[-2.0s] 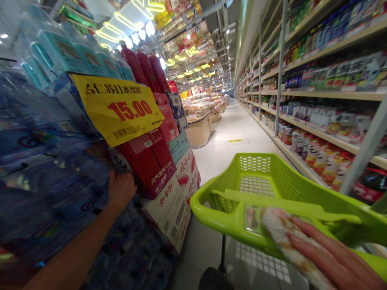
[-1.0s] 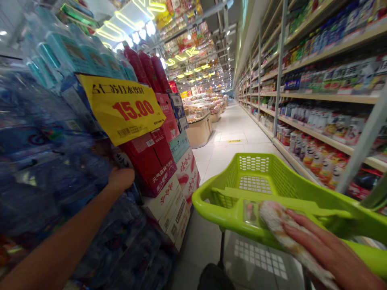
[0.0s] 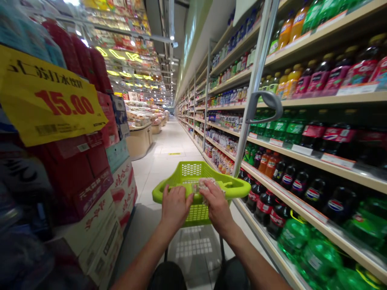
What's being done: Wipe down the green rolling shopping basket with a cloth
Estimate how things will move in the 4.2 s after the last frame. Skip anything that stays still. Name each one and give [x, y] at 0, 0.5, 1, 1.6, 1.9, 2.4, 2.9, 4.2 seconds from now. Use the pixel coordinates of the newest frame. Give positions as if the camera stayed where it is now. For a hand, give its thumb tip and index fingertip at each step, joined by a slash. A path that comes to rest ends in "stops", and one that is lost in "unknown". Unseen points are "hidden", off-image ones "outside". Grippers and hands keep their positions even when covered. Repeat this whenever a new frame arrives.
green rolling shopping basket: [197, 192] [192, 207] [191, 213] [191, 211] [192, 214] [194, 209] [192, 208] [189, 206]
white patterned cloth: [207, 186] [214, 190] [226, 192] [194, 200] [218, 189] [213, 194] [207, 194] [185, 192]
left hand: [191, 192]/[187, 194] [184, 201]/[178, 202] [183, 205]/[179, 205] [181, 204]/[177, 204] [185, 200]/[183, 194] [218, 195]/[210, 191] [213, 198]/[206, 187] [186, 196]/[189, 190]
right hand: [212, 195]/[202, 187] [222, 204]/[213, 193] [222, 203]/[215, 192] [203, 209]/[192, 200] [224, 198]/[213, 186] [216, 200]/[215, 175] [224, 192]/[221, 177] [223, 192]/[220, 177]

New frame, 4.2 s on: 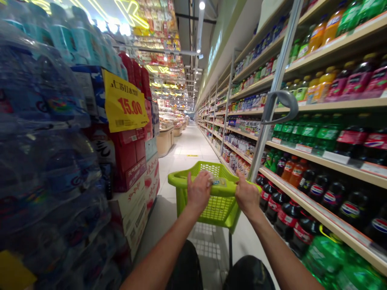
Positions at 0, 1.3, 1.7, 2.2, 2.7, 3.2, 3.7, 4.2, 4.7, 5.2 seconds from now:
white patterned cloth: [207, 177] [193, 175] [197, 175] [202, 176] [209, 175] [194, 172] [203, 173] [208, 174] [220, 177] [206, 174]
left hand: [208, 181]/[211, 176] [192, 178]/[194, 174] [194, 178]/[197, 173] [198, 180]/[202, 174] [207, 179]/[210, 174] [201, 176]/[204, 172] [203, 174]/[205, 172] [208, 176]/[212, 174] [216, 181]/[221, 176] [204, 179]/[208, 173]

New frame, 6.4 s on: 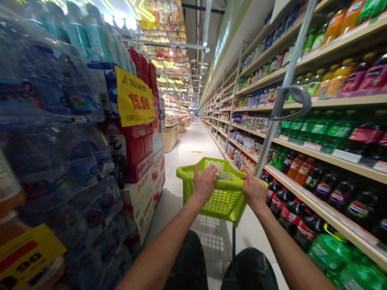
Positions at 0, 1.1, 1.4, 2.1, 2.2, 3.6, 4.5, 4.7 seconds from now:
white patterned cloth: [215, 171] [236, 176] [265, 178] [261, 178] [247, 181] [258, 175] [234, 179] [258, 178]
left hand: [216, 177]/[218, 171] [214, 187]/[211, 172] [211, 187]/[209, 172] stops
right hand: [247, 180]/[244, 168] [240, 186]/[234, 177] [264, 187]/[258, 178] [260, 185]/[255, 178] [249, 187]/[243, 179] [267, 178]/[265, 175] [238, 186]/[232, 177] [259, 183]/[254, 176]

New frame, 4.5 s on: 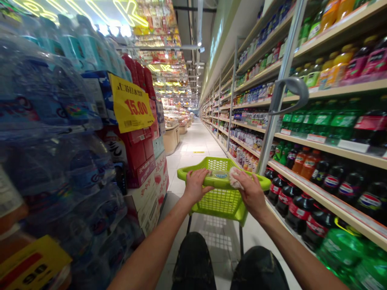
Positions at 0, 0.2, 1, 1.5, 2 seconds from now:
white patterned cloth: [235, 177] [260, 174] [228, 178] [234, 174] [235, 175]
right hand: [240, 185]/[234, 176] [261, 180]/[256, 173] [233, 184]/[228, 176] [239, 183]/[233, 175] [239, 184]/[232, 174]

